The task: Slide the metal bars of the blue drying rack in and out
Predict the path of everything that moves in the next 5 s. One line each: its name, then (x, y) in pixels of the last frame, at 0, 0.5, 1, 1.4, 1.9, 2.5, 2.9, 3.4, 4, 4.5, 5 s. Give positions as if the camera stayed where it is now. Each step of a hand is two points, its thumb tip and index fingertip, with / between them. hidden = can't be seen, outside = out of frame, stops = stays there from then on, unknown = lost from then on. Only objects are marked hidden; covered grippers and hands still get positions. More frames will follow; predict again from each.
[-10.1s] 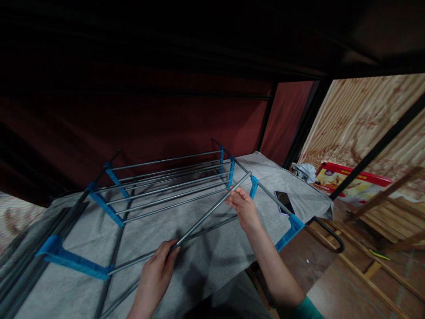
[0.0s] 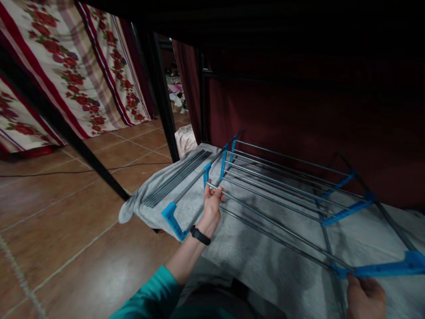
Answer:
grey metal bar: (269, 221) (270, 223) (270, 223) (270, 224) (270, 223) (270, 223) (269, 225) (270, 228) (270, 229) (271, 229) (259, 220)
left hand: (222, 186)/(213, 182) (223, 186)/(214, 182) (224, 187)/(215, 183) (223, 189)/(216, 185) (212, 189)/(208, 183) (211, 190)/(209, 184) (211, 191)/(208, 186) (212, 196)/(209, 194) (210, 197)/(210, 194) (209, 198)/(210, 194) (212, 195)/(210, 191)

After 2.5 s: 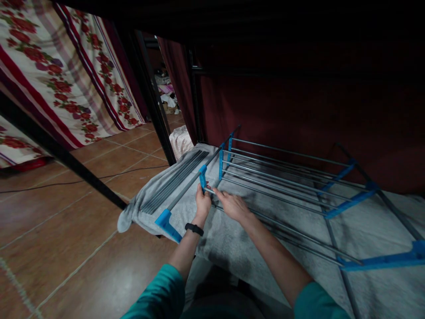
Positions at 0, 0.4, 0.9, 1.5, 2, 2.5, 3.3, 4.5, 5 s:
grey metal bar: (272, 221) (272, 222) (273, 225) (273, 226) (274, 226) (262, 218) (268, 220) (269, 218) (272, 216)
left hand: (211, 191)/(208, 185) (211, 192)/(207, 187) (212, 197)/(209, 195) (210, 197)/(210, 195) (209, 198)/(210, 195) (212, 196)/(209, 192) (212, 191)/(211, 190) stops
right hand: (225, 199)/(213, 189) (225, 201)/(214, 190) (226, 203)/(215, 195) (220, 203)/(214, 197) (219, 204)/(214, 198) (228, 210)/(227, 199) (362, 268)/(371, 257) unknown

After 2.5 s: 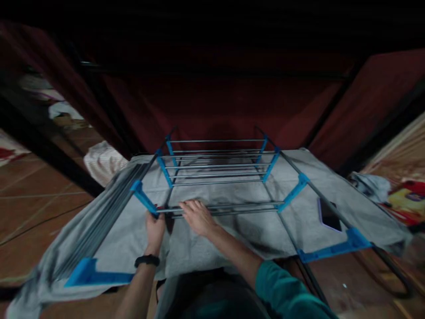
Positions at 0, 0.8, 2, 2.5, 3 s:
grey metal bar: (219, 207) (224, 206) (224, 205) (225, 201) (227, 197)
left hand: (165, 210)/(160, 208) (163, 205)/(162, 204) (159, 201)/(159, 205) (161, 196)/(161, 201) (168, 193)/(166, 197)
right hand: (185, 216)/(180, 206) (287, 208)/(290, 198) unknown

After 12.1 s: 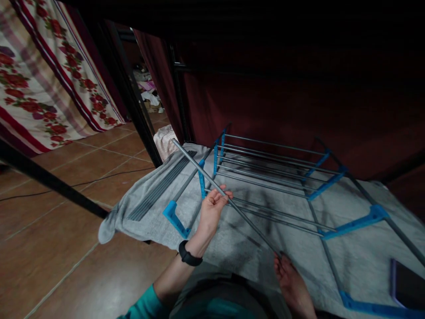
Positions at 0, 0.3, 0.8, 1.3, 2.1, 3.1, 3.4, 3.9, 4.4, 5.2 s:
grey metal bar: (234, 205) (231, 201) (230, 198) (232, 181) (250, 214) (261, 224) (260, 226) (255, 225) (246, 229) (248, 228)
left hand: (231, 195)/(226, 188) (234, 198)/(228, 190) (241, 205)/(236, 196) (245, 207)/(242, 198) (233, 214)/(234, 212) (235, 224)/(233, 221) (235, 225)/(230, 220) (235, 225)/(232, 222) (233, 228)/(232, 227) (207, 216)/(207, 215)
right hand: (282, 259)/(282, 258) (279, 258)/(281, 256) (271, 254)/(271, 256) (262, 251)/(260, 251) (322, 232)/(318, 230) (352, 240)/(346, 244) (350, 241)/(345, 243) (343, 241)/(338, 245) (327, 248)/(326, 257) (328, 251)/(330, 264)

